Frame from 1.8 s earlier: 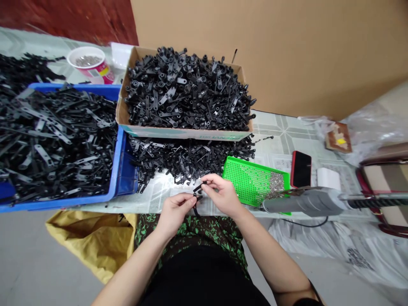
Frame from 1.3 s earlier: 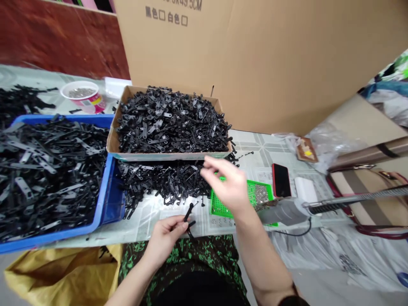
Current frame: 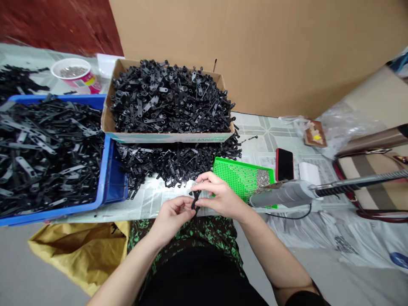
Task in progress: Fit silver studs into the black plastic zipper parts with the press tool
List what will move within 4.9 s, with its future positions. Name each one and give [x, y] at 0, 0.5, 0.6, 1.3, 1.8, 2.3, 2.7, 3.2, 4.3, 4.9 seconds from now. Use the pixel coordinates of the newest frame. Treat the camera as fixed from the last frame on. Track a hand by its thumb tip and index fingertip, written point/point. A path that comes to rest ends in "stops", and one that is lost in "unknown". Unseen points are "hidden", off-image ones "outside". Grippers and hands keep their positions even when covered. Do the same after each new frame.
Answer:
grey electric screwdriver: [284, 195] [284, 195] [284, 195] [292, 167] [291, 172] [310, 182] [300, 186] [298, 191] [300, 193] [302, 198]
black plastic link assembly: [194, 201] [207, 208] [216, 212] [233, 203] stops
left hand: [199, 210]/[197, 207] [213, 208]/[210, 213] [222, 210]/[219, 215] [239, 201]/[233, 203] [239, 201]/[233, 201] [238, 200]/[235, 207] stops
right hand: [196, 202]/[190, 193] [253, 219]/[249, 208] [299, 222]/[295, 211] [282, 167]/[270, 158] [273, 171]/[267, 165] [290, 175]/[283, 168] [278, 187]/[265, 175] [275, 192]/[266, 176] [271, 192]/[264, 177] [271, 196]/[266, 180]

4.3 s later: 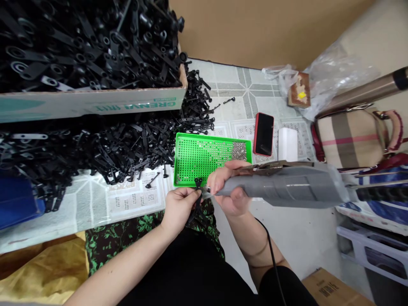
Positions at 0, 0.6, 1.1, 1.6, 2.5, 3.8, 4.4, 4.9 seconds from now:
grey electric screwdriver: [280, 186] [282, 196] [279, 197] [285, 195] [278, 177] [287, 195] [297, 176] [285, 171]
left hand: [201, 190]/[199, 202] [201, 189]/[198, 202] [200, 190]/[197, 202] [200, 188]/[199, 197] [203, 184]/[202, 191] [200, 185]/[200, 199] [205, 188]/[202, 194] [205, 191]/[205, 193]
right hand: [238, 193]/[230, 167] [239, 200]/[232, 172] [235, 201]/[229, 174] [241, 201]/[234, 167] [245, 166]/[248, 161] [237, 197]/[233, 173] [259, 175]/[256, 160] [253, 169]/[252, 156]

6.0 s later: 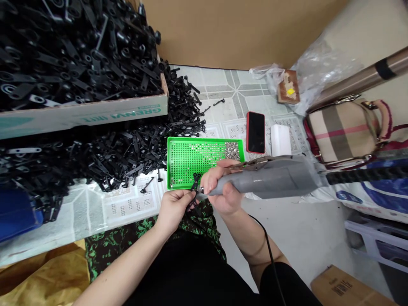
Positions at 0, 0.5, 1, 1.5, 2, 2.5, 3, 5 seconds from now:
grey electric screwdriver: [266, 179] [262, 188] [273, 179] [267, 160] [269, 168] [293, 171] [266, 174] [251, 174]
left hand: [197, 191]/[197, 202] [197, 192]/[197, 202] [198, 191]/[197, 199] [200, 194]/[197, 192] [200, 194]/[196, 192] [200, 191]/[197, 195] [198, 191]/[197, 198] outside
right hand: [227, 185]/[222, 165] [214, 192]/[211, 170] [236, 183]/[229, 160] [242, 161]/[241, 151] [243, 165]/[244, 154] [264, 166]/[256, 157] [231, 178]/[224, 163] [230, 215]/[269, 198]

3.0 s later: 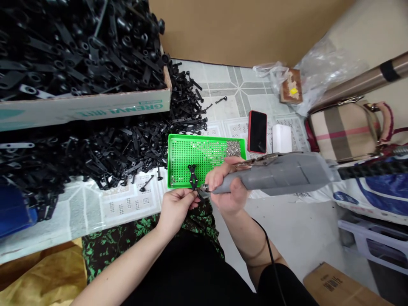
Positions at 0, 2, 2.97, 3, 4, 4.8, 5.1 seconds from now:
grey electric screwdriver: [271, 175] [253, 175] stops
black plastic link assembly: hidden hidden [72, 251] [69, 254] [106, 226] [100, 234] [104, 228]
left hand: [199, 191]/[198, 198] outside [78, 243]/[84, 236] [75, 244]/[80, 238] [110, 226]/[118, 227] [112, 235]/[114, 247] [113, 230]/[122, 225]
right hand: [236, 179]/[228, 163] [232, 216]/[273, 199] [76, 237]/[71, 241] [76, 242]/[77, 245] [145, 189]/[146, 184] [74, 232]/[111, 220] [72, 222]/[113, 219]

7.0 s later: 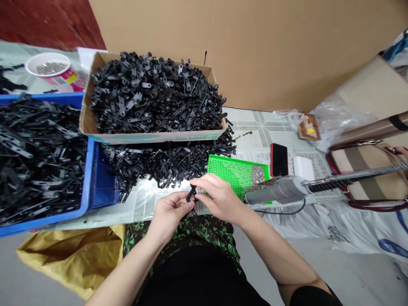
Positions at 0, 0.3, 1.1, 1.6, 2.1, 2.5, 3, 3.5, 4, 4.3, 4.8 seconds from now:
grey electric screwdriver: [279, 190] [279, 190] [289, 178] [287, 166] [280, 178] [297, 181] [285, 184] [277, 198] [293, 169] [290, 168] [290, 171]
black plastic link assembly: [191, 196] [194, 201] [225, 199] [225, 199] [225, 199] [225, 198] [224, 198] [222, 201] [224, 194] stops
left hand: [199, 203]/[196, 195] [200, 211]/[199, 202] [232, 197]/[228, 201] [232, 196]/[227, 199] [232, 196]/[228, 201] [230, 196]/[229, 203] [228, 195]/[228, 204] [227, 196]/[226, 204] [231, 191]/[227, 201] stops
right hand: [198, 192]/[189, 184] [199, 198]/[189, 189] [268, 186]/[260, 167] [286, 172]/[266, 158] [268, 172]/[266, 164] [295, 186]/[267, 169] [276, 189]/[252, 172] [250, 205]/[237, 181] [286, 168]/[271, 159] stops

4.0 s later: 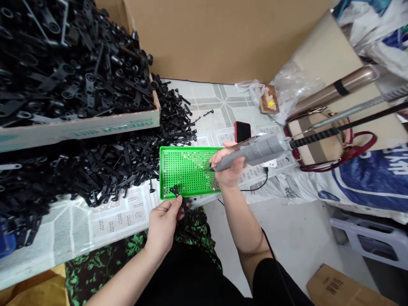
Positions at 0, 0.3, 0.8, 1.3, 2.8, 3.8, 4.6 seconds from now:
grey electric screwdriver: [252, 153] [251, 152] [251, 155] [246, 157] hidden [250, 170] [233, 185]
right hand: [242, 156]/[228, 146] [240, 156]/[227, 145] [242, 160]/[228, 147] [233, 162]/[226, 149] unknown

